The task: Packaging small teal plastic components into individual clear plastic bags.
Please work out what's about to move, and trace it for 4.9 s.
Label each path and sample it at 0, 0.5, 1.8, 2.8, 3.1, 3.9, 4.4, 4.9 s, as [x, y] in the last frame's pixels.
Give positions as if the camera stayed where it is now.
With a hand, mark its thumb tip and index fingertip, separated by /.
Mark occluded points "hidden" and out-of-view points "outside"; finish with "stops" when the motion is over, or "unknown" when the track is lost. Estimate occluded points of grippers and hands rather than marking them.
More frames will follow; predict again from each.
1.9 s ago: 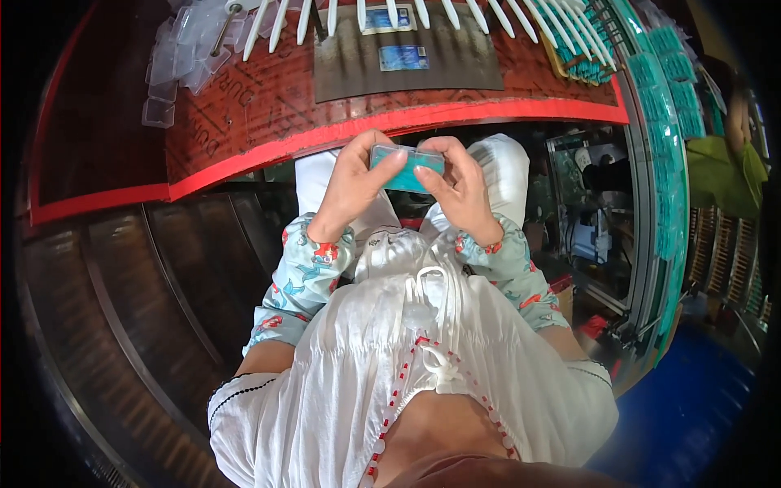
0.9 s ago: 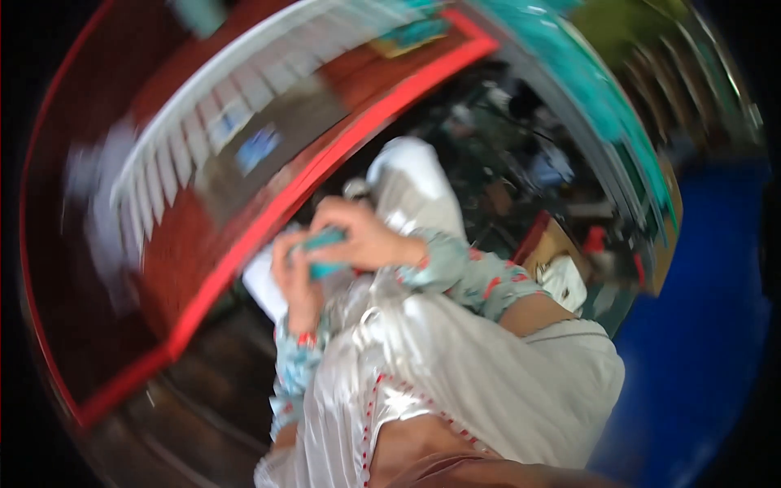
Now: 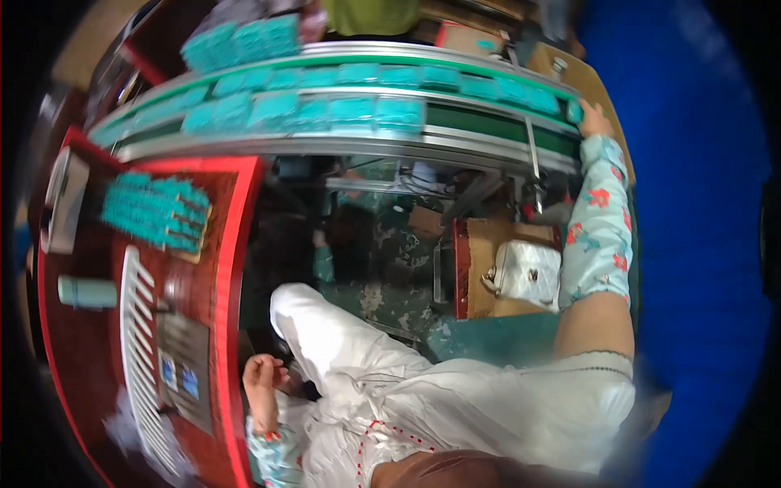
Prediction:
wooden pronged rack of teal pieces: [149, 222] [149, 222] [149, 222] [149, 222] [149, 227] [219, 390] [207, 411] [131, 346]
left hand: [267, 357]/[271, 357] [245, 372]/[234, 353] unknown
right hand: [590, 124]/[587, 101] [570, 106]/[572, 87] outside [204, 223]/[201, 209] [180, 239]/[184, 231] [165, 253]/[175, 232] [212, 269]/[239, 266] [128, 225]/[152, 223]

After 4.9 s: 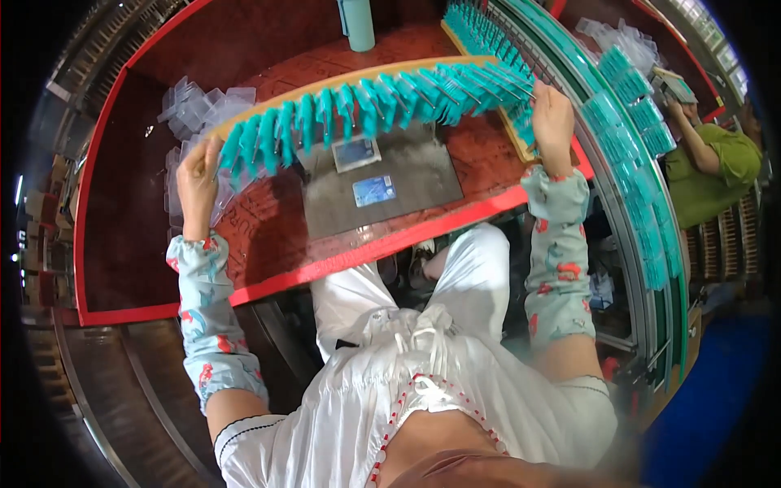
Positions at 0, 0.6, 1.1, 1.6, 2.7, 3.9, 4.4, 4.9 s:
wooden pronged rack of teal pieces: [366, 104] [377, 103] [367, 192] [360, 132] [376, 135] stops
clear hinged plastic case: hidden hidden hidden hidden hidden hidden [243, 214] [265, 265]
left hand: [210, 145]/[213, 151] [204, 129]/[215, 139] [230, 215]/[248, 213] [226, 175]/[226, 157] [210, 178]/[218, 171] [236, 190]/[217, 173] [244, 217]/[237, 205] [254, 261]/[255, 260]
right hand: [541, 86]/[539, 107] [554, 87]/[552, 109] [557, 189]/[554, 206] [569, 140]/[564, 162] [559, 150]/[547, 161] [487, 165]/[494, 175] [480, 166]/[486, 175] [422, 248]/[423, 231]

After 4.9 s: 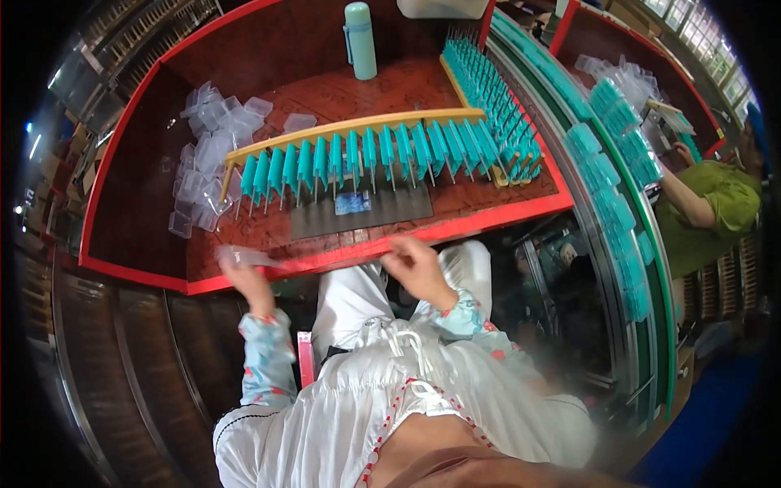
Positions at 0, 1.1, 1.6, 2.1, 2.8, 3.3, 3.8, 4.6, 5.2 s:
clear hinged plastic case: [248, 257] [426, 269] [470, 229] [464, 234] [452, 238] [481, 257] [484, 278] [490, 277] [499, 280]
bunch of teal plastic pieces: [484, 144] [492, 156] [505, 233] [469, 243] [455, 247] hidden hidden hidden hidden
bunch of teal plastic pieces: [470, 145] [470, 145] [470, 145] [470, 145] [509, 194] [481, 267] hidden hidden hidden
left hand: [239, 251]/[240, 251] [419, 270]/[437, 267] [458, 209]/[488, 220] [453, 213]/[472, 219] [441, 215]/[466, 227] [465, 229]/[491, 244] [459, 232]/[498, 258] [487, 269]/[489, 259] [487, 283]/[491, 257]
right hand: [387, 257]/[390, 241] [485, 172]/[485, 143] [496, 248]/[507, 220] [469, 243]/[479, 212] [501, 209]/[503, 180] [469, 284]/[484, 246] [488, 298]/[490, 284] [497, 284]/[514, 271] [509, 281]/[500, 275]

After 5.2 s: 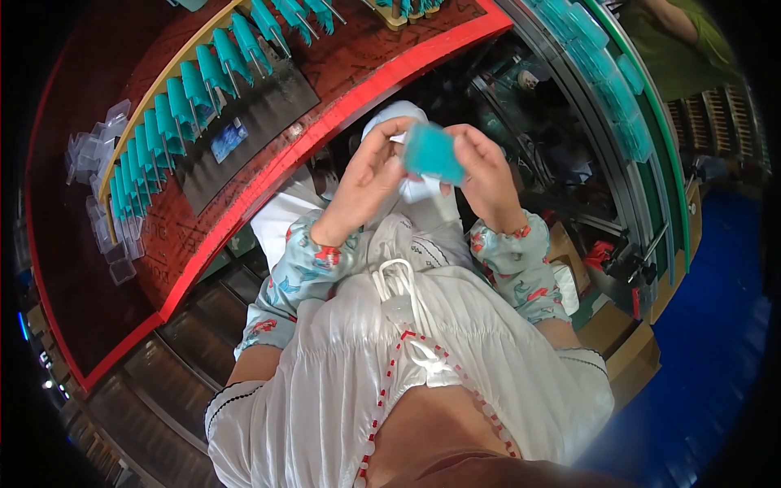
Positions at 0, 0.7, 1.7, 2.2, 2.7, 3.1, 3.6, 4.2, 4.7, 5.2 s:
clear hinged plastic case: [433, 152] [435, 155] [545, 142] [665, 155] hidden hidden hidden hidden hidden hidden
clear hinged plastic case: hidden hidden hidden hidden [143, 219] [258, 213] [316, 173] [324, 141] [372, 115] [352, 111]
bunch of teal plastic pieces: outside outside outside outside outside outside outside [335, 22] [388, 130] [349, 134]
left hand: [413, 165]/[412, 123] [427, 181]/[424, 118] [451, 128]/[472, 139] [279, 189]/[283, 187] [141, 226]/[139, 232] [247, 233]/[248, 217] [290, 188]/[325, 167] [295, 134]/[337, 128] [336, 98]/[382, 93] [312, 101]/[354, 89]
right hand: [448, 149]/[435, 143] [461, 140]/[441, 139] [534, 157]/[552, 123] [661, 157]/[674, 156] [542, 109]/[540, 98] [266, 196]/[265, 189] [352, 32]/[350, 11] [340, 36]/[331, 9] [393, 146]/[402, 98] [354, 144]/[351, 99]

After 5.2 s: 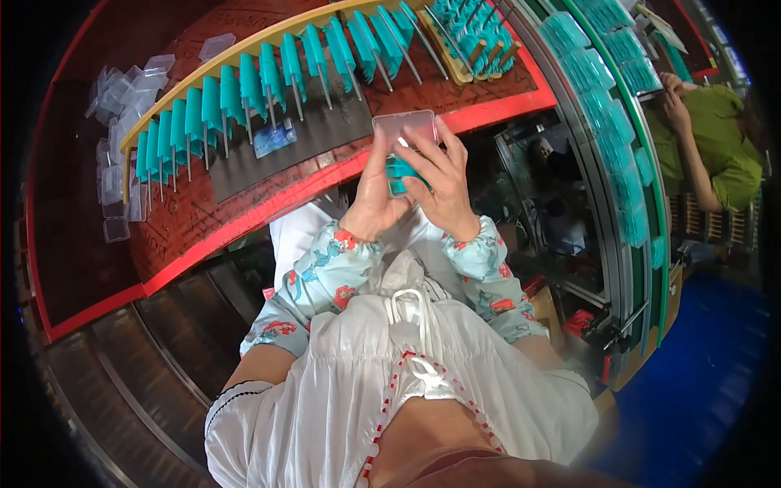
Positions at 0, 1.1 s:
clear hinged plastic case: [406, 152] [404, 168]
bunch of teal plastic pieces: [390, 37] [403, 186]
left hand: [374, 132]/[412, 132] [362, 141]/[420, 154]
right hand: [404, 185]/[409, 141] [403, 205]/[398, 165]

